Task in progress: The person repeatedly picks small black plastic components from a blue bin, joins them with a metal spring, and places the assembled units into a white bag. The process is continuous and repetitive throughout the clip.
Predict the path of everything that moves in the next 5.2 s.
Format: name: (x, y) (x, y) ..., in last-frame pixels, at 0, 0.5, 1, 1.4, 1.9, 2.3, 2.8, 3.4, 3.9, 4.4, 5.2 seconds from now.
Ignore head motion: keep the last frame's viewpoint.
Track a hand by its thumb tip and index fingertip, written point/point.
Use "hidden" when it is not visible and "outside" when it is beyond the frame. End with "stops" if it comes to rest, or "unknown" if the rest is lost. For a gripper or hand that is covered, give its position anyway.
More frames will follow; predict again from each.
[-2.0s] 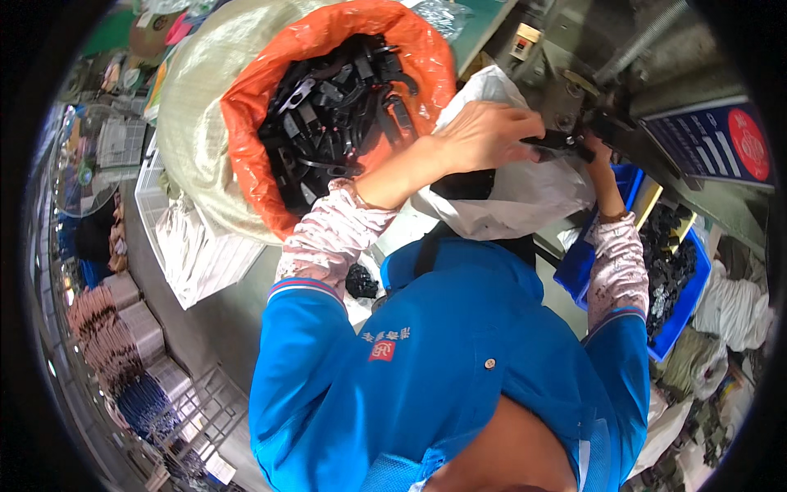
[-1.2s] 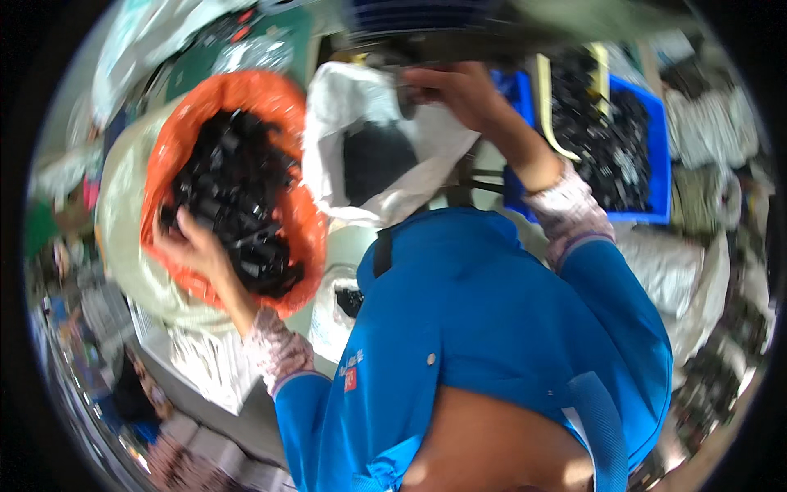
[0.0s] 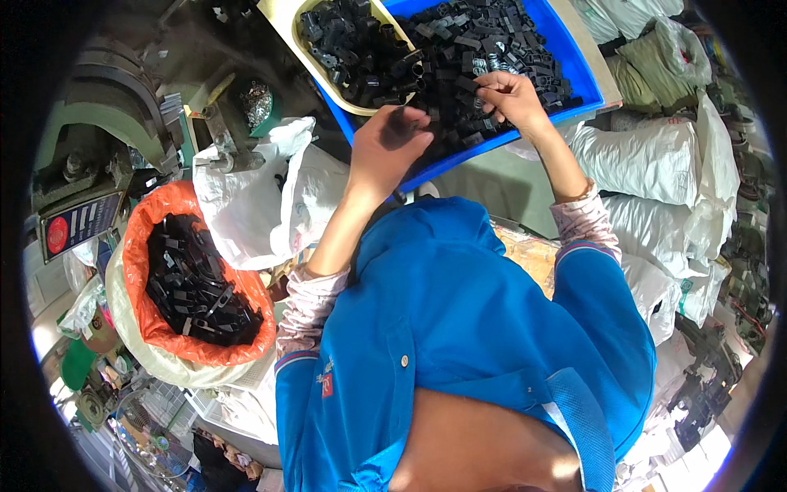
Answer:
curved black plastic lever: (398, 133) (372, 151) (333, 182) (316, 191) (295, 196) (292, 195) (286, 193) (324, 223) (334, 218) (353, 182) (343, 184)
small metal spring: (480, 101) (422, 121) (364, 148) (322, 170) (310, 170) (311, 172) (306, 164) (320, 165) hidden hidden hidden
small black plastic slider: hidden hidden hidden hidden (327, 163) (323, 163) (317, 152) (324, 144) (330, 163) (359, 156) (349, 156)
left hand: (428, 137)/(419, 119) (398, 137)/(390, 121) (352, 168)/(337, 149) (329, 177)/(317, 163) (310, 181)/(302, 179) (309, 184)/(302, 184) (304, 176)/(299, 174) (326, 201)/(322, 176) (339, 195)/(333, 173) (369, 181)/(341, 162) (360, 177)/(353, 187)
right hand: (478, 90)/(471, 85) (430, 113)/(418, 103) (359, 167)/(322, 156) (328, 163)/(303, 149) (336, 156)/(329, 156) (334, 161)/(323, 153) (327, 149)/(315, 142) (329, 126)/(318, 125) (331, 155)/(324, 149) (363, 165)/(372, 164) (446, 48)/(442, 38)

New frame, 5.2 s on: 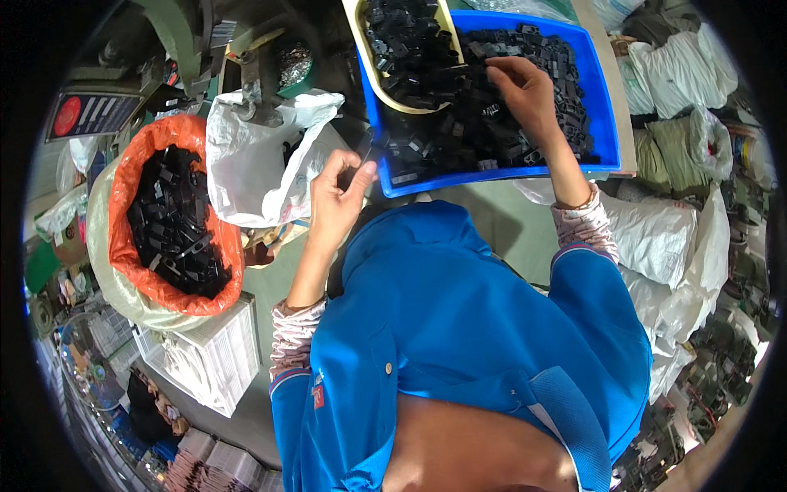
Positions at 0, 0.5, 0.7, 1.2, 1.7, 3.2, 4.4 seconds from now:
curved black plastic lever: (353, 167) (330, 160) (323, 156) (270, 164) (240, 132) (285, 91) hidden
small black plastic slider: (368, 143) (344, 139) (338, 136) hidden hidden hidden hidden
black plastic end cap: hidden (468, 78) (382, 105) (290, 133) (261, 112) (309, 68) hidden
left hand: (371, 166)/(361, 173) (355, 165)/(340, 172) (338, 162)/(322, 171) (282, 175)/(268, 180) (240, 153)/(232, 123) (237, 129)/(230, 117) (167, 237)/(166, 234)
right hand: (492, 71)/(491, 61) (467, 62)/(459, 53) (403, 97)/(388, 83) (302, 138)/(283, 127) (270, 121)/(258, 108) (332, 69)/(321, 54) (264, 95)/(265, 88)

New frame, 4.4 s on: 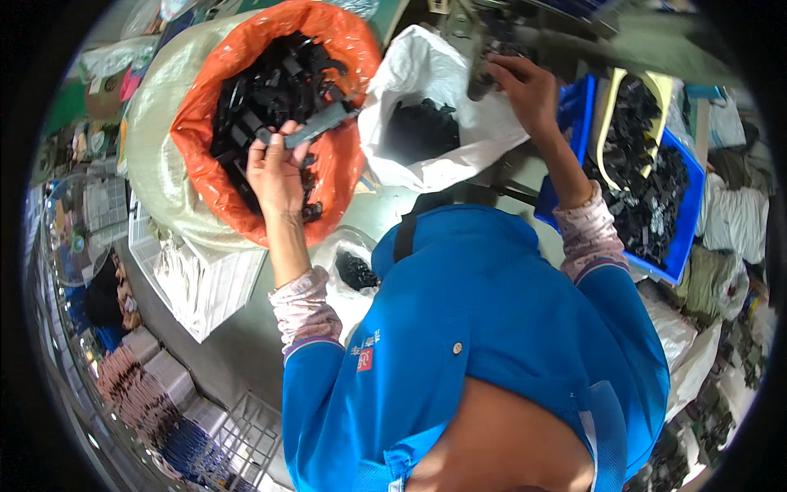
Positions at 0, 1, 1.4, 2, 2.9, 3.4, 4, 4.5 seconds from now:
curved black plastic lever: (314, 125) (547, 222) (550, 192) (571, 194) (582, 191) (576, 194) (613, 208) (624, 205)
small metal spring: hidden hidden hidden hidden (635, 199) (645, 199) (632, 215) (639, 221)
left hand: (274, 138)/(273, 133) (532, 236)/(545, 199) (567, 212)/(566, 201) (592, 213)/(594, 199) (599, 211)/(600, 189) (593, 213)/(598, 191) (632, 218)/(628, 208) (638, 219)/(636, 208)
right hand: (491, 68)/(490, 60) (570, 227)/(567, 213) (594, 196)/(597, 196) (624, 202)/(624, 199) (636, 202)/(638, 200) (644, 201)/(643, 199) (642, 222)/(637, 209) (646, 225)/(639, 220)

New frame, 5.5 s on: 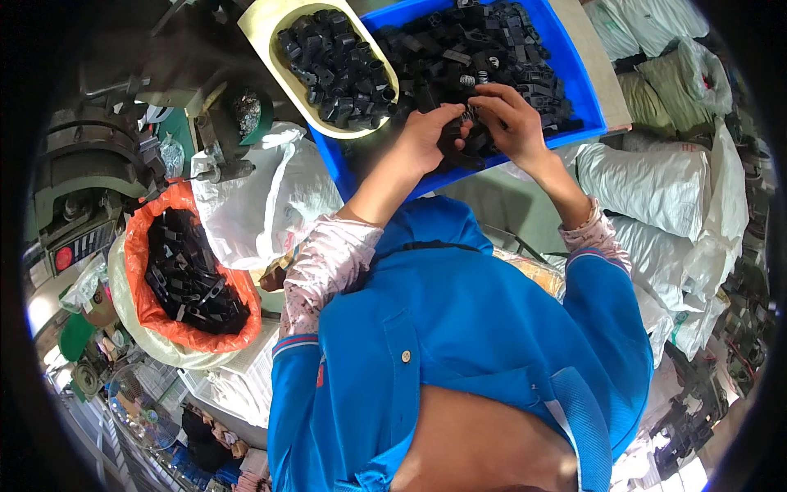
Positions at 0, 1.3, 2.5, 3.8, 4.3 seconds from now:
curved black plastic lever: (443, 133) (443, 140) (301, 179) (252, 237) (260, 226)
small metal spring: (470, 113) (459, 122) (336, 152) (271, 204) (276, 202)
small black plastic slider: hidden hidden (344, 148) (283, 193) (288, 190)
left hand: (459, 107)/(460, 106) (452, 112)/(456, 113) (345, 172)/(327, 150) (266, 216)/(267, 213) (278, 208)/(275, 208)
right hand: (484, 113)/(475, 99) (490, 106)/(478, 91) (354, 144)/(345, 137) (292, 188)/(286, 182) (299, 187)/(290, 175)

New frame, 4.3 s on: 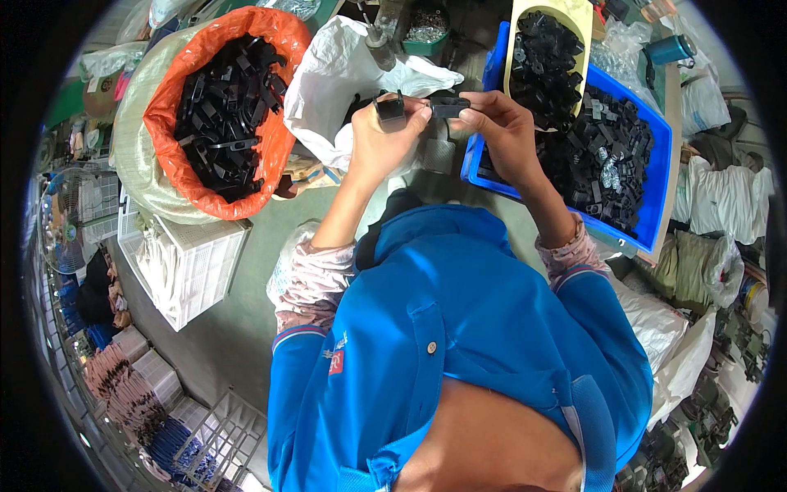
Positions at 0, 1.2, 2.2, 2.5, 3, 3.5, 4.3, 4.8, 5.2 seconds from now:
curved black plastic lever: (392, 113) (433, 162) (428, 116) (406, 105) (390, 81) (374, 60) (362, 38) (376, 48) (355, 55)
small black plastic slider: (450, 108) (467, 120) (446, 99) hidden hidden hidden hidden hidden hidden
black plastic end cap: hidden hidden hidden (553, 23) (426, 68) (405, 55) (393, 32) (415, 45) (388, 48)
left hand: (427, 114)/(421, 111) (452, 155)/(458, 133) (445, 126)/(431, 129) (426, 112)/(408, 120) (397, 99)/(377, 99) (363, 78)/(370, 56) (355, 47)/(354, 34) (353, 48)/(350, 39) (350, 74)/(346, 52)
right hand: (465, 115)/(460, 100) (479, 109)/(476, 103) (538, 42)/(538, 33) (545, 19)/(550, 16) (441, 72)/(438, 60) (397, 63)/(396, 50) (408, 37)/(410, 28) (432, 48)/(431, 34) (430, 35)/(428, 31)

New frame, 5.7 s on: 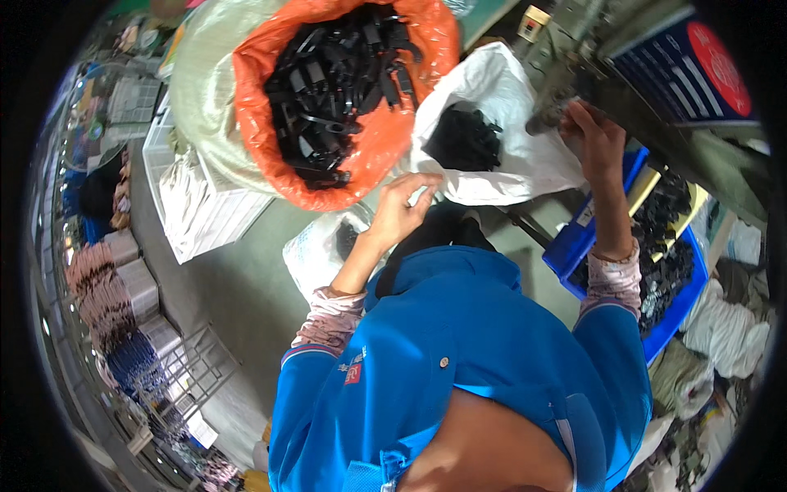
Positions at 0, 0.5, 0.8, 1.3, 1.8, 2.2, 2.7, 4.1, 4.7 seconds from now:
clear plastic bag of metal parts: (461, 6) (461, 6) (461, 6) outside outside outside outside outside outside
left hand: (430, 190)/(437, 180) (309, 103)/(310, 73) (302, 106)/(318, 89) (303, 123)/(319, 104) (302, 118)/(312, 105) (299, 120)/(309, 104) (297, 125)/(306, 111) (301, 100)/(302, 78) (320, 128)/(310, 108)
right hand: (570, 104)/(566, 101) (573, 128)/(570, 126) (471, 30)/(472, 26) (435, 10)/outside (431, 5)/outside outside outside (690, 314)/(685, 305) unknown

